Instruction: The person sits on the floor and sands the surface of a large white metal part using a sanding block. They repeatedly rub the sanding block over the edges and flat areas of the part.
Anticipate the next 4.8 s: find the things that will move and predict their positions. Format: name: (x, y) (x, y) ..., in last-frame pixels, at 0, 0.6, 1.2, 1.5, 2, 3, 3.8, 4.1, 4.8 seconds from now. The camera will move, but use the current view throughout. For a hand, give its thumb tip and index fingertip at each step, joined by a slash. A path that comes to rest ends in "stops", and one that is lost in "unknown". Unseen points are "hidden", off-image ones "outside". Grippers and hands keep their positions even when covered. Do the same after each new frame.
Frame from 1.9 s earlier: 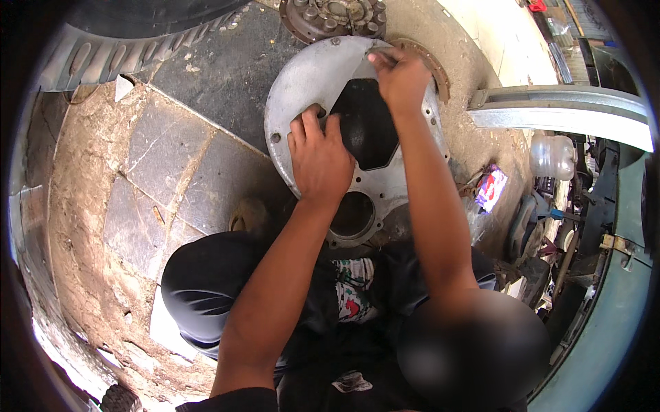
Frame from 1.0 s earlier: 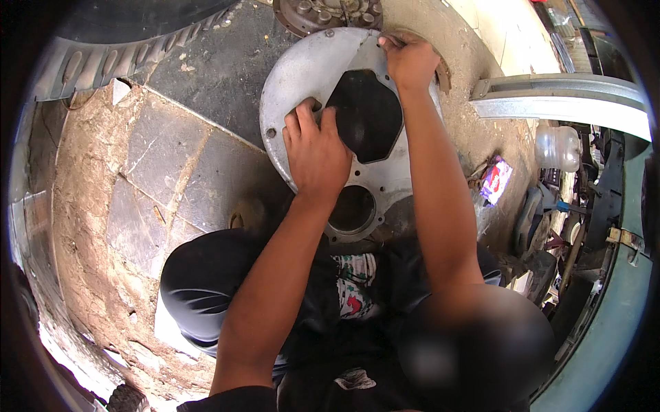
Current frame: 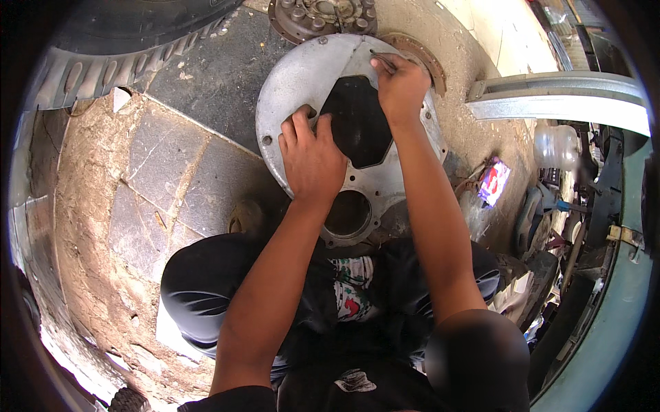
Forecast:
folded reddish-brown sandpaper: (386, 62) (377, 70) (382, 63) (376, 61) (384, 39) (395, 61) (387, 63) (391, 62) (390, 89)
right hand: (368, 60)/(380, 58) (364, 67)/(372, 63) (367, 63)/(374, 61) (360, 60)/(368, 56) (367, 38)/(379, 38) (379, 58)/(394, 58) (373, 59)/(387, 61) (381, 61)/(391, 59) (378, 85)/(384, 82)

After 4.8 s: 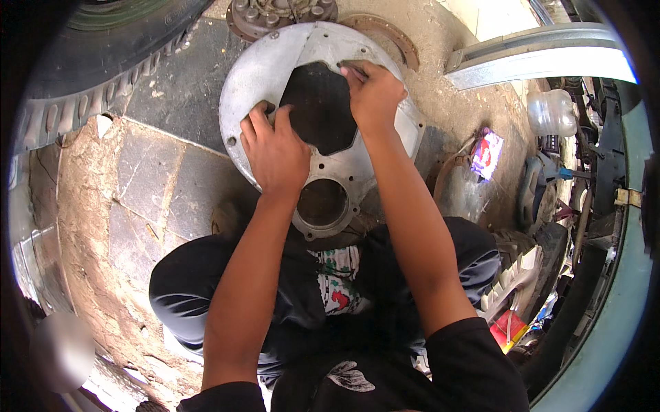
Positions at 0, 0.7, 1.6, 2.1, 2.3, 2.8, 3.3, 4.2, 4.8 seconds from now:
folded reddish-brown sandpaper: (356, 71) (387, 76) (379, 46) (383, 51) (392, 57) (379, 48) (359, 39) (363, 44) (358, 37)
left hand: (286, 124)/(286, 107) (285, 133)/(285, 112) (289, 132)/(290, 113) (288, 135)/(291, 114) (291, 135)/(293, 114) (291, 134)/(293, 113) (290, 133)/(293, 114) (293, 137)/(296, 113) (302, 133)/(301, 112)
right hand: (342, 69)/(349, 66) (372, 64)/(378, 59) (368, 52)/(373, 45) (371, 54)/(375, 48) (376, 58)/(379, 52) (367, 53)/(371, 45) (349, 47)/(356, 40) (345, 43)/(353, 38) (337, 39)/(346, 34)

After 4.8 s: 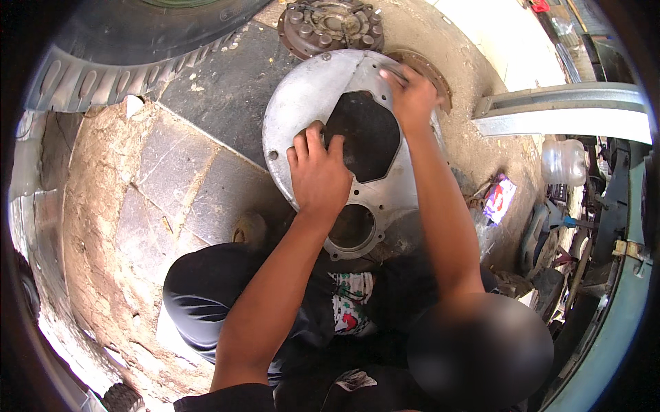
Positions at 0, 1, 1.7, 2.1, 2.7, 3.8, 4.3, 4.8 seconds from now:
folded reddish-brown sandpaper: (395, 74) (358, 79) (430, 198) (411, 171) (396, 175) (383, 187) stops
left hand: (332, 160)/(334, 140) (326, 161)/(325, 125) (337, 145)/(336, 123) (385, 183)/(385, 170) (375, 173)/(370, 158) (374, 176)/(384, 166) (377, 180)/(376, 169) (380, 188)/(375, 176)
right hand: (375, 73)/(384, 69) (349, 76)/(356, 72) (415, 193)/(416, 187) (408, 167)/(406, 154) (386, 184)/(387, 169) (394, 190)/(398, 177) (392, 189)/(395, 176) (393, 197)/(393, 184)

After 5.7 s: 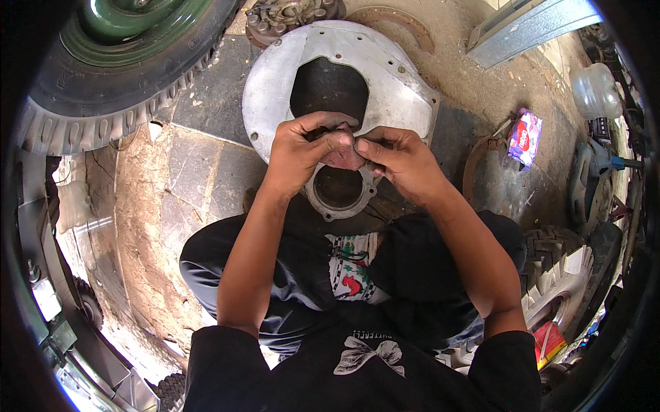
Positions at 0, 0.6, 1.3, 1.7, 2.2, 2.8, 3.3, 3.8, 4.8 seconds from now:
folded reddish-brown sandpaper: (343, 150) (343, 149) (340, 160) (336, 145) (343, 149) (348, 148) (399, 113) (420, 88) (371, 59)
left hand: (349, 138)/(348, 123) (350, 134)/(346, 128) (355, 135)/(335, 139) (341, 128)/(339, 116) (346, 132)/(340, 125) (344, 133)/(341, 125) (360, 129)/(352, 122) (371, 148)/(363, 126) (369, 148)/(361, 127)
right hand: (355, 145)/(352, 146) (350, 154)/(352, 150) (340, 160)/(340, 158) (349, 140)/(342, 138) (343, 153)/(341, 149) (349, 148)/(344, 138) (384, 116)/(388, 103) (412, 88)/(412, 78) (366, 67)/(366, 58)

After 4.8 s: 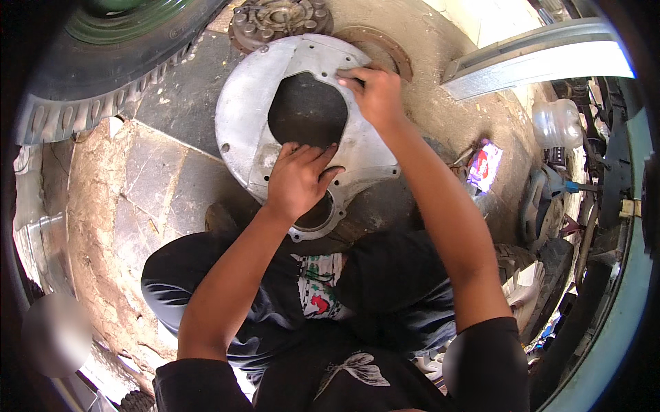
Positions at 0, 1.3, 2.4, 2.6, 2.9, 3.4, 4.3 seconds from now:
folded reddish-brown sandpaper: (352, 79) (354, 65) (400, 115) (385, 82) (403, 120) (403, 120) (376, 79)
right hand: (345, 87)/(347, 77) (343, 69)/(346, 60) (387, 112)/(391, 103) (374, 87)/(379, 79) (388, 117)/(394, 108) (390, 117)/(395, 107) (365, 82)/(370, 74)

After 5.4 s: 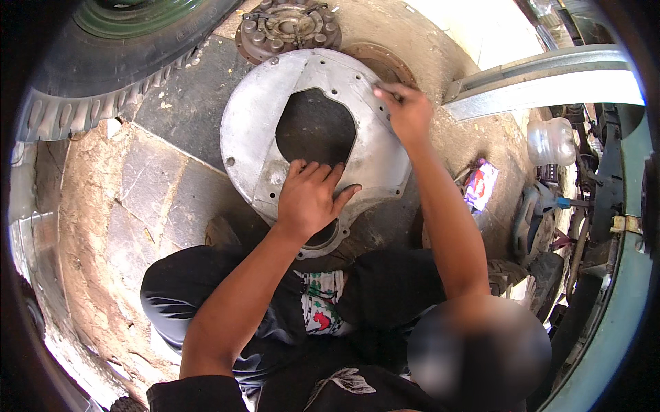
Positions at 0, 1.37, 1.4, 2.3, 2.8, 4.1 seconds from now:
folded reddish-brown sandpaper: (388, 92) (369, 76) (377, 81) (327, 51) (324, 51) (406, 127)
left hand: (355, 189)/(339, 166) (341, 182)/(331, 162) (336, 177)/(324, 155) (307, 154)/(290, 129) (307, 153)/(292, 132) (301, 149)/(290, 140)
right hand: (372, 88)/(380, 82) (354, 77)/(361, 69) (361, 82)/(366, 74) (320, 57)/(325, 47) (313, 56)/(322, 49) (396, 126)/(402, 120)

